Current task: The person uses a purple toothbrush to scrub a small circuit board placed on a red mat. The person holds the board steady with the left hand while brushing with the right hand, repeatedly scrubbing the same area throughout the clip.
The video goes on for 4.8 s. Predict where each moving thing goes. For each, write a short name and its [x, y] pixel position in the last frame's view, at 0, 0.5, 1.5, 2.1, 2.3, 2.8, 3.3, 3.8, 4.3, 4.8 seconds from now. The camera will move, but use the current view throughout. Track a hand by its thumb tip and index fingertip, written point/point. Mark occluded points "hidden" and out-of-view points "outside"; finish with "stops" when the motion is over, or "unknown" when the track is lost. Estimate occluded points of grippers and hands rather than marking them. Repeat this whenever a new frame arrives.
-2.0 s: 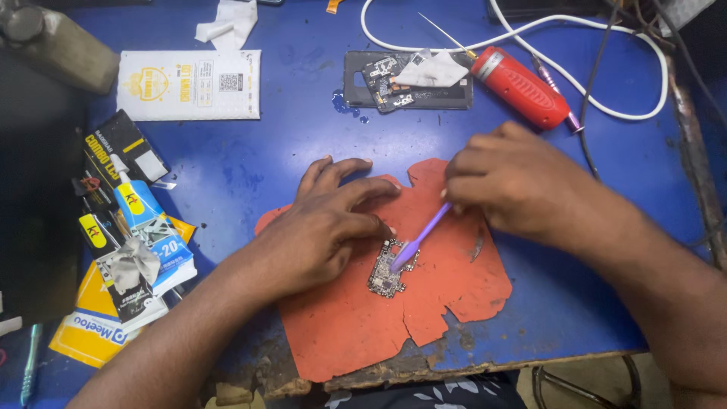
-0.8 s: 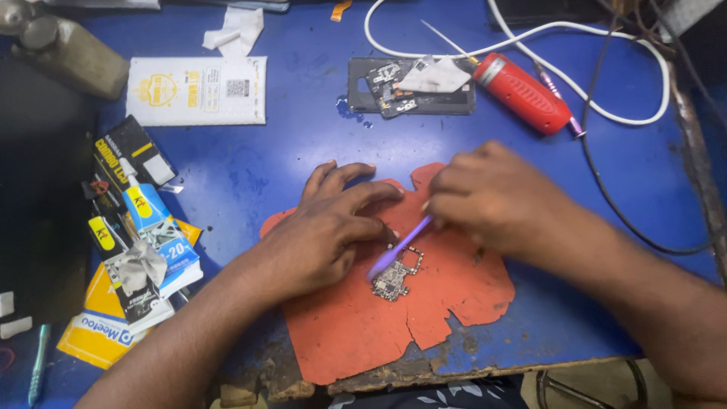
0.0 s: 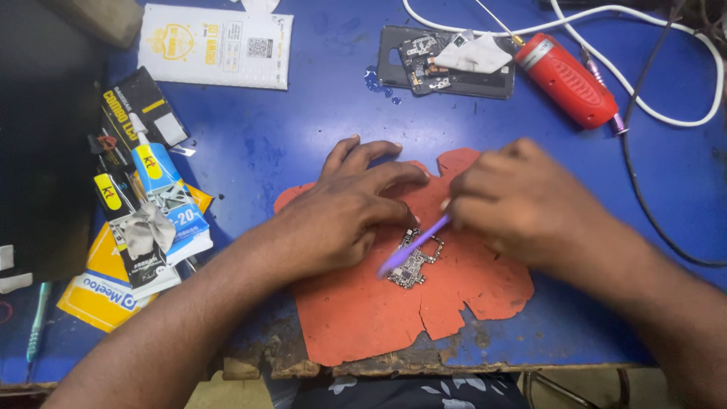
purple toothbrush: [429, 233] [446, 219] [453, 227] [438, 226] [429, 162] [311, 75] [362, 169] [383, 186] [387, 190] [383, 183]
small circuit board: [413, 259] [413, 259] [413, 259] [413, 259] [413, 259] [411, 256] [436, 203] [441, 206] [442, 212] [442, 212]
left hand: [387, 229]/[412, 227] [382, 230]/[411, 226] [385, 230]/[410, 226] [375, 223]/[425, 201] [412, 214]/[429, 151] [322, 114]/[343, 108] [349, 179]/[346, 165] [372, 196]/[374, 185] [368, 201]/[380, 188] [370, 200]/[380, 191]
right hand: [487, 227]/[473, 214] [488, 217]/[470, 209] [489, 222]/[472, 210] [485, 207]/[475, 196] [479, 195]/[460, 173] [439, 277]/[397, 227] [457, 229]/[456, 166] [486, 196]/[458, 185] stops

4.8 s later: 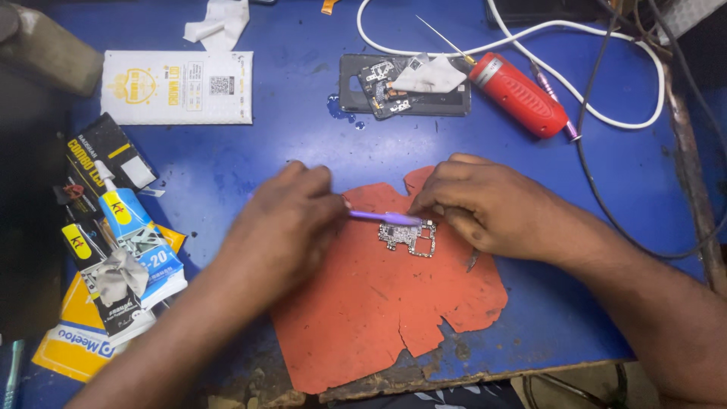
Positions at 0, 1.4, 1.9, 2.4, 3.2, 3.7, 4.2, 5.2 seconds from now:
purple toothbrush: [346, 214] [338, 213] [350, 223] [347, 221] [338, 215] [330, 214] [349, 226] [334, 214]
left hand: [335, 231]/[344, 221] [315, 235]/[348, 215] [310, 236]/[350, 214] [310, 235]/[346, 216] [310, 232]/[340, 218] [310, 230]/[338, 218] [309, 239]/[347, 221] [315, 231]/[343, 219]
right hand: [449, 215]/[418, 211] [432, 217]/[415, 209] [430, 219]/[412, 210] [438, 215]/[413, 209] [429, 220]/[411, 213] stops

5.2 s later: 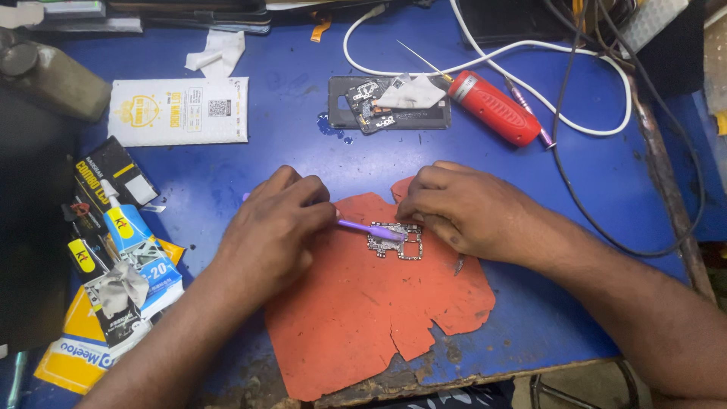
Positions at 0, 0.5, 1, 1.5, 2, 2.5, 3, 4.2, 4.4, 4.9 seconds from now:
purple toothbrush: [328, 220] [350, 231] [342, 228] [333, 222] [345, 228] [338, 224] [330, 216] stops
left hand: [311, 237]/[337, 225] [318, 255]/[345, 231] [312, 250]/[343, 226] [322, 237]/[341, 227] [311, 245]/[346, 226] [307, 241]/[338, 225] [299, 238]/[332, 220] [299, 228]/[326, 216] [299, 225]/[328, 213] [303, 232]/[330, 218]

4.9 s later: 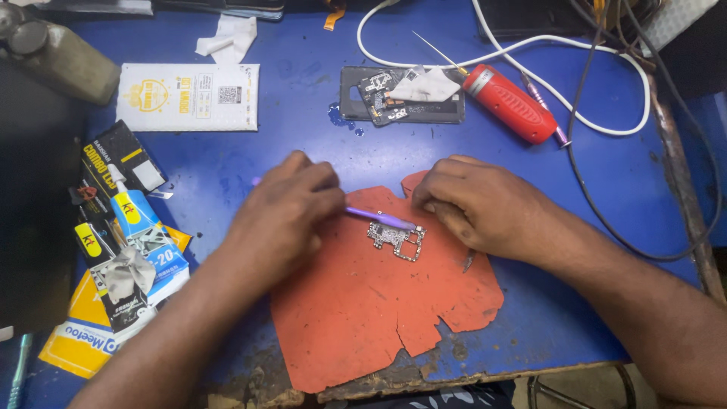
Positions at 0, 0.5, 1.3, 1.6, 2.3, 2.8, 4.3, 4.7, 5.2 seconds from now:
purple toothbrush: [338, 208] [348, 209] [328, 205] [329, 207] [327, 212] [322, 212] [324, 203] [341, 210] [336, 207]
left hand: [310, 224]/[338, 210] [328, 227]/[350, 212] [299, 222]/[330, 206] [300, 223]/[332, 209] [301, 222]/[327, 213] [296, 227]/[322, 217] [308, 215]/[329, 205] [313, 218]/[340, 210] [325, 219]/[340, 210]
right hand: [433, 211]/[423, 202] [433, 208]/[425, 198] [427, 213]/[398, 207] [430, 211]/[401, 208] [424, 218]/[399, 213] [420, 219]/[398, 215] [424, 216]/[398, 213] [419, 217]/[401, 211] [419, 212]/[396, 201]

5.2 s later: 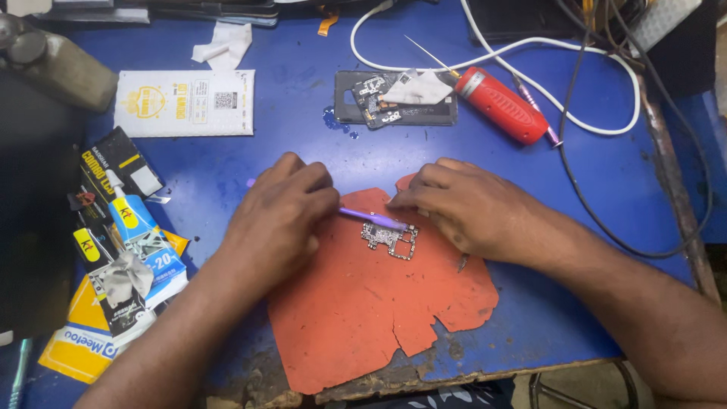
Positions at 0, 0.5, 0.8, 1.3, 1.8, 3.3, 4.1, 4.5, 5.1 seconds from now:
purple toothbrush: [332, 209] [338, 208] [323, 203] [330, 208] [327, 211] [333, 209] [319, 211] [338, 223] [339, 223]
left hand: [320, 222]/[336, 213] [319, 224]/[341, 209] [305, 219]/[328, 203] [312, 221]/[331, 208] [311, 221]/[333, 208] [310, 221]/[333, 211] [296, 224]/[324, 213] [305, 233]/[334, 221] [306, 234]/[329, 225]

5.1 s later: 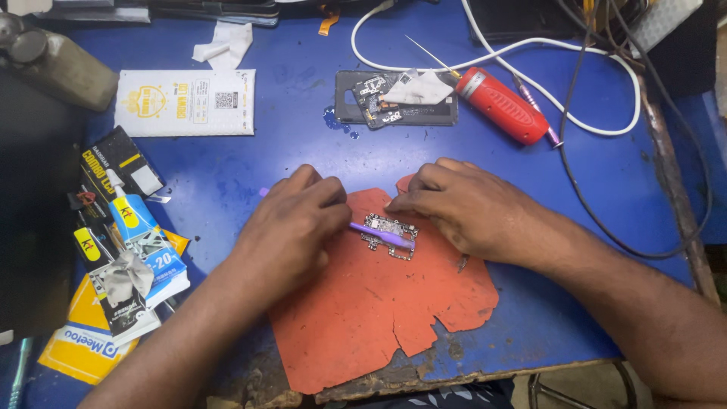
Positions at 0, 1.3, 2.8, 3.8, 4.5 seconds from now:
purple toothbrush: [341, 223] [343, 224] [320, 209] [321, 213] [338, 226]
left hand: [308, 234]/[331, 225] [312, 234]/[337, 226] [299, 226]/[323, 211] [304, 224]/[323, 215] [305, 235]/[332, 223]

